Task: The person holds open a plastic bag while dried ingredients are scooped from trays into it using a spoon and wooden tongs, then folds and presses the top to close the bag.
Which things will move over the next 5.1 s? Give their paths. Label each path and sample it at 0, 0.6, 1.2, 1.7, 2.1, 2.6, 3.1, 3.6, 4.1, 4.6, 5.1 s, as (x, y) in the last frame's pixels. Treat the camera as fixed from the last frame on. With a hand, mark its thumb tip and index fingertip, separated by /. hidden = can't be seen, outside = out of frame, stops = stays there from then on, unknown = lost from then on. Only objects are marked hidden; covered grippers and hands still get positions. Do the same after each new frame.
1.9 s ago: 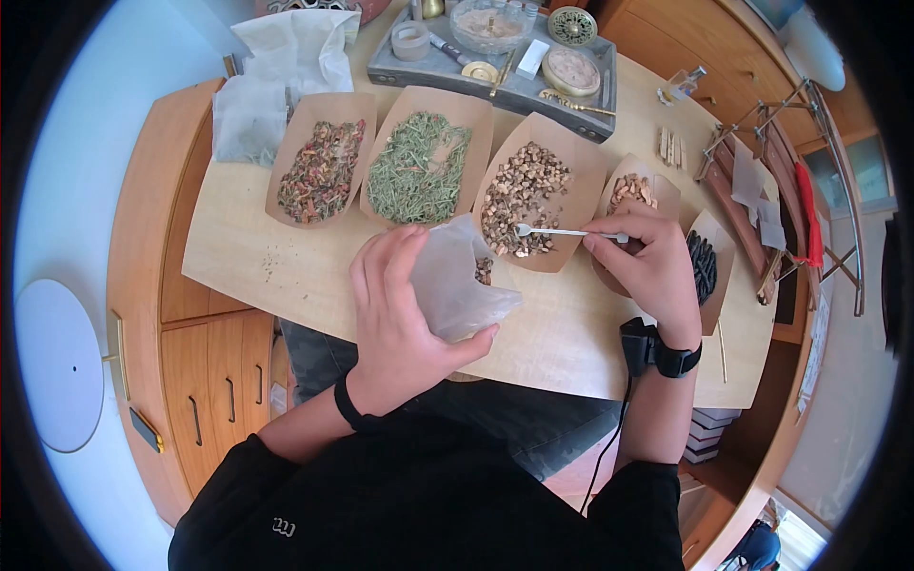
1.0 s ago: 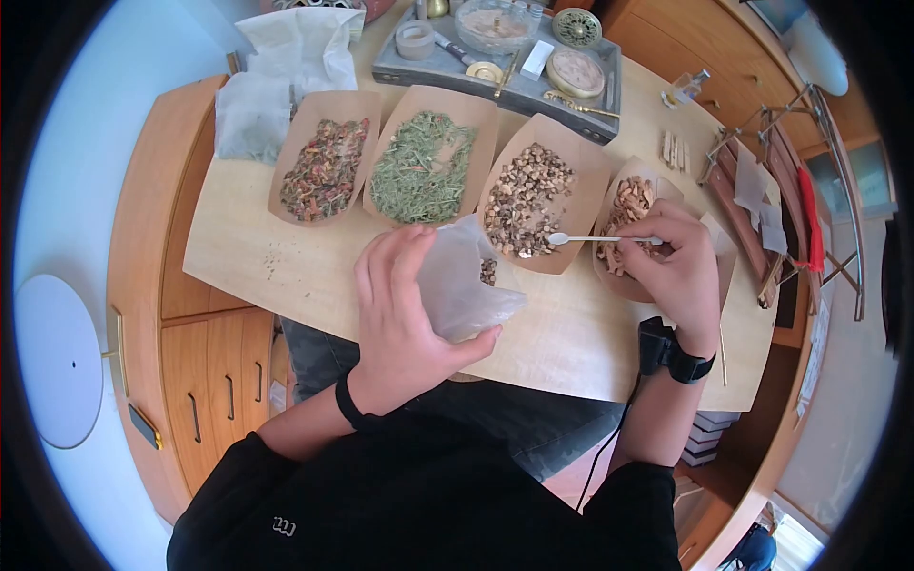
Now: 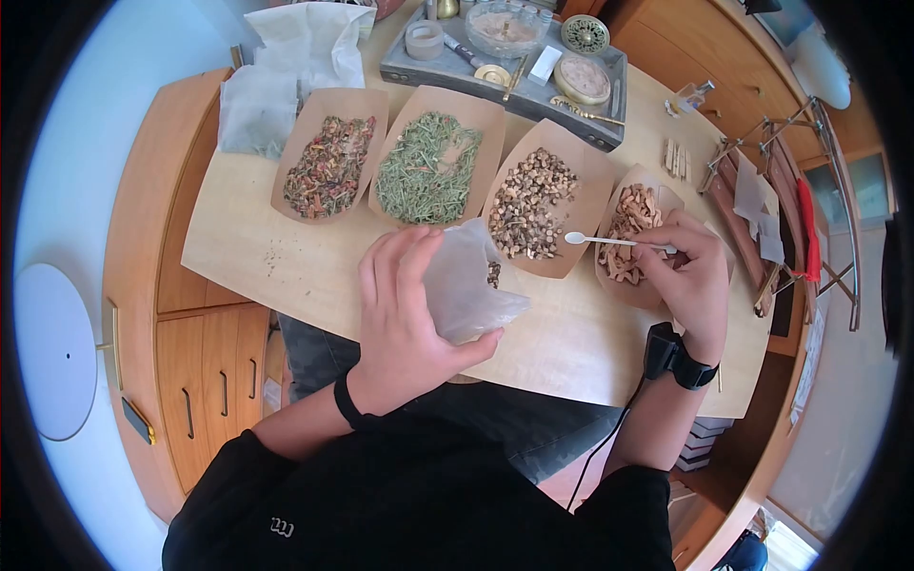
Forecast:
small white plastic spoon: (618, 241) (568, 231) (625, 236) (571, 228) (580, 243) (569, 234) (572, 239) (589, 235) (573, 231) (596, 221) (572, 226)
right hand: (637, 250)/(634, 235) (585, 242)/(581, 228) (639, 244)/(640, 229) (587, 237)/(584, 225) (601, 261)/(596, 246) (586, 244)/(585, 231) (589, 249)/(585, 236) (608, 241)/(607, 229) (592, 239)/(588, 229) (616, 228)/(616, 216) (591, 235)/(587, 222)

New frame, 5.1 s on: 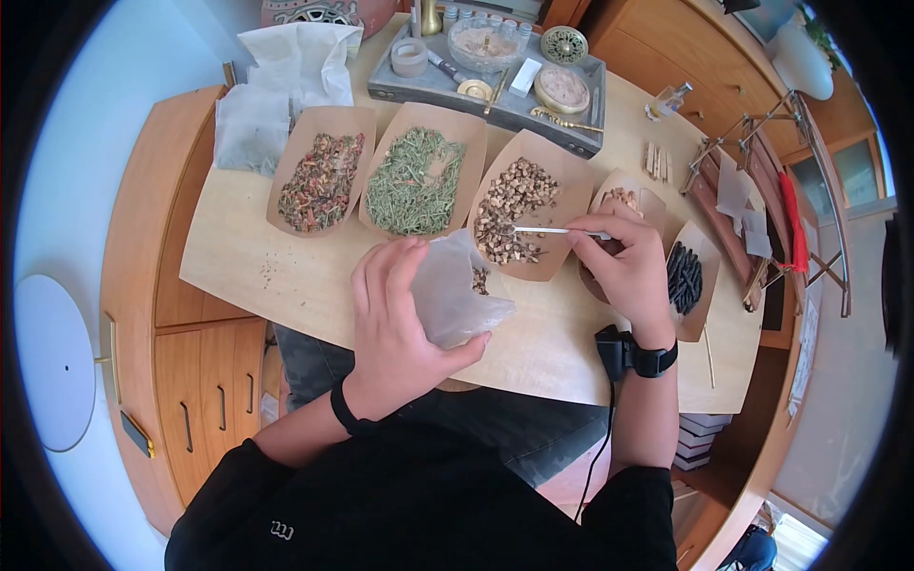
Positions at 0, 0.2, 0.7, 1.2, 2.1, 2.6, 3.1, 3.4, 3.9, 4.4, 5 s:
small white plastic spoon: (554, 231) (539, 262) (553, 233) (547, 257) (554, 241) (553, 233) (551, 245) (581, 217) (550, 229) (587, 226) (547, 239)
right hand: (572, 239)/(568, 227) (572, 256)/(566, 244) (572, 237)/(570, 226) (575, 255)/(571, 248) (574, 247)/(569, 243) (578, 239)/(575, 229) (572, 246)/(566, 236) (599, 224)/(596, 215) (567, 237)/(566, 225) (603, 236)/(601, 224) (568, 246)/(564, 237)

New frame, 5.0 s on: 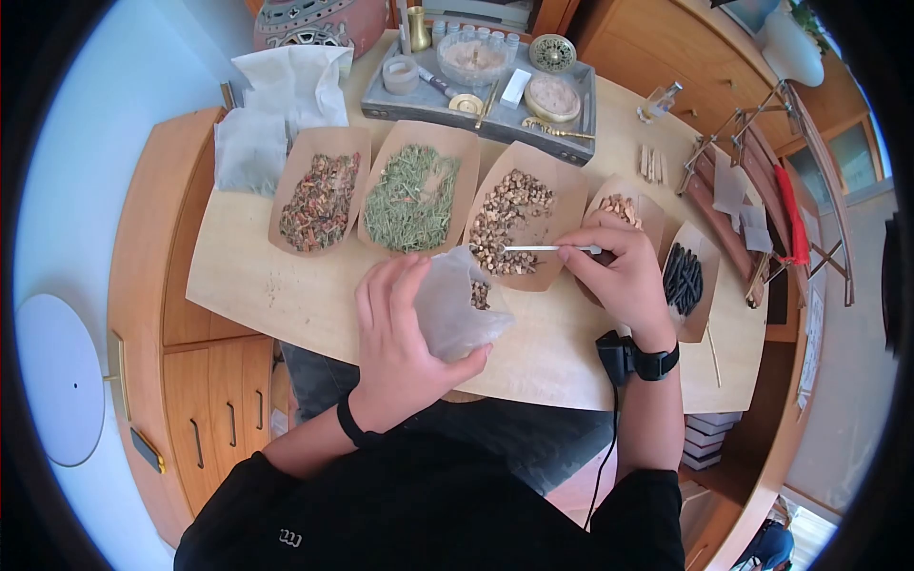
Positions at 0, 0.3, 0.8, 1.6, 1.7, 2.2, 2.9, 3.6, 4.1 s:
small white plastic spoon: (543, 248) (561, 244) (540, 248) (541, 245) (542, 246) (539, 270) (541, 249) (543, 257) (541, 279)
right hand: (563, 255)/(559, 246) (582, 255)/(578, 245) (559, 254)/(555, 247) (563, 252)/(559, 240) (562, 251)/(558, 241) (571, 268)/(566, 256) (563, 255)/(557, 247) (567, 263)/(564, 252) (573, 271)/(567, 261)

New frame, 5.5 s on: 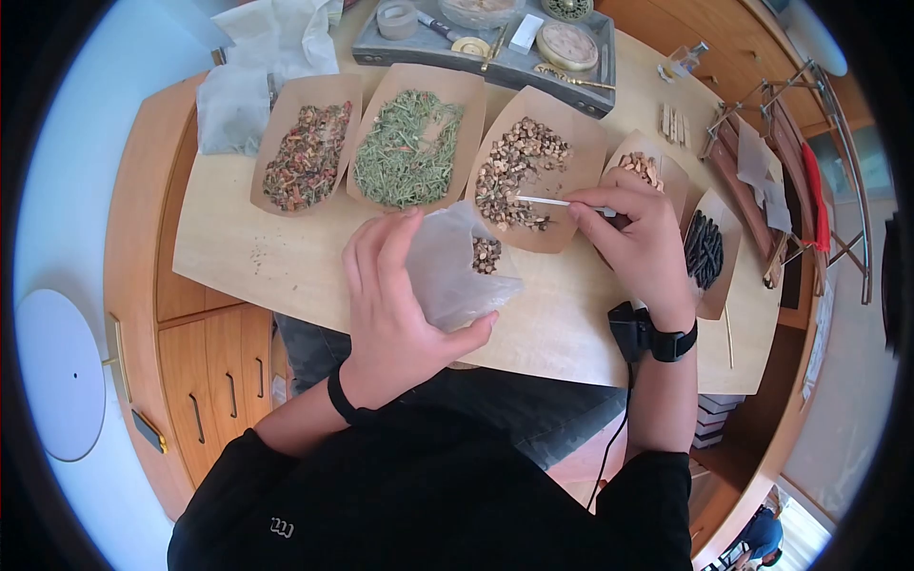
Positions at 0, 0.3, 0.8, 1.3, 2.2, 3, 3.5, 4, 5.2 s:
translucent sachet with dried root pieces: (460, 267) (455, 265) (459, 265) (460, 266) (461, 266) (457, 268) (447, 296) (455, 291) (437, 288)
small white plastic spoon: (557, 203) (563, 219) (588, 163) (580, 183) (575, 197) (622, 240) (583, 289) (562, 291) (533, 297)
right hand: (578, 212)/(577, 200) (588, 220)/(582, 211) (607, 177)/(608, 166) (607, 185)/(605, 174) (600, 201)/(598, 196) (646, 252)/(642, 238) (596, 302)/(597, 288) (577, 310)/(578, 296) (556, 313)/(554, 302)

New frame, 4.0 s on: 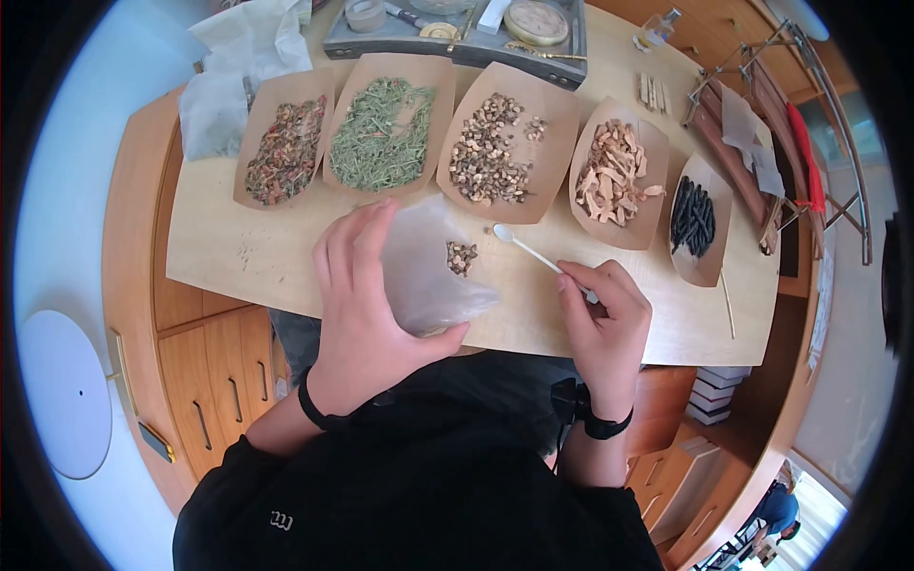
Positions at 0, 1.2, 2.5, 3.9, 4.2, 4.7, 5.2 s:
translucent sachet with dried root pieces: (434, 268) (417, 267) (314, 268) (261, 354) (248, 356) (249, 325) (262, 312)
small white plastic spoon: (543, 260) (516, 269) (502, 264) stops
left hand: (445, 317)/(393, 200) (431, 312)/(372, 196) (338, 311)/(266, 212) (326, 428)/(181, 301) (309, 442)/(188, 286) (268, 396)/(196, 258) (306, 379)/(200, 262)
right hand: (564, 282)/(564, 267) (541, 286)/(539, 275) (530, 261)/(532, 238) (340, 287)/(340, 252) (375, 246)/(364, 223) (364, 228)/(364, 221) (360, 239)/(357, 237)

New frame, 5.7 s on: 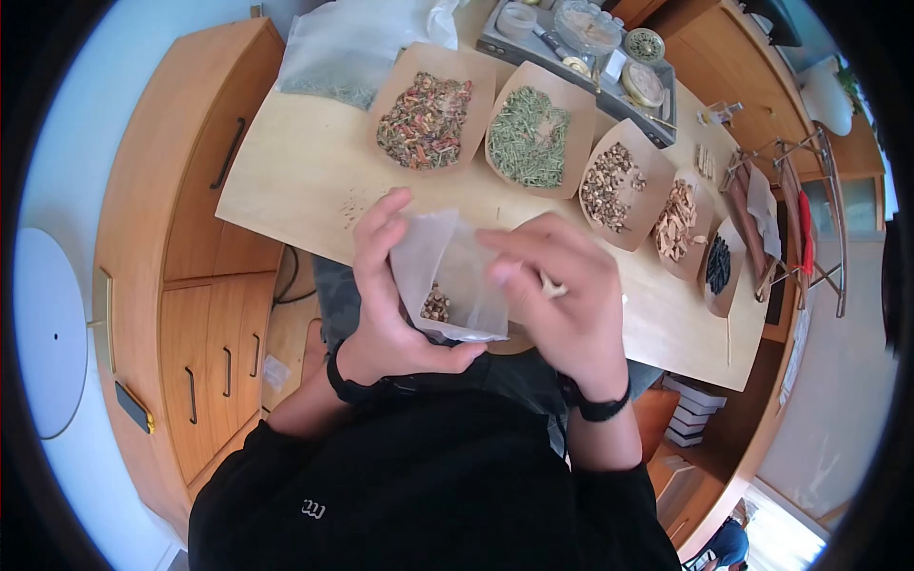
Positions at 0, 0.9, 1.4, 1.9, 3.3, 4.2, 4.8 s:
translucent sachet with dried root pieces: (448, 277) (398, 279) (389, 234) (278, 151) (321, 68) stops
empty translucent sachet: (771, 237) (771, 237) (771, 237) (771, 237) (771, 237) (772, 235) (731, 285)
left hand: (480, 349)/(387, 210) (444, 341)/(316, 224) (442, 281)/(299, 200) (223, 151)/(237, 145) (301, 141)/(261, 91) (351, 217)/(349, 193) (646, 325)/(663, 256)
right hand: (504, 258)/(503, 238) (511, 285)/(515, 273) (414, 309)/(438, 270) (347, 140)/(376, 146) (753, 277)/(764, 251) (748, 260)/(761, 246) (723, 355)/(740, 326)

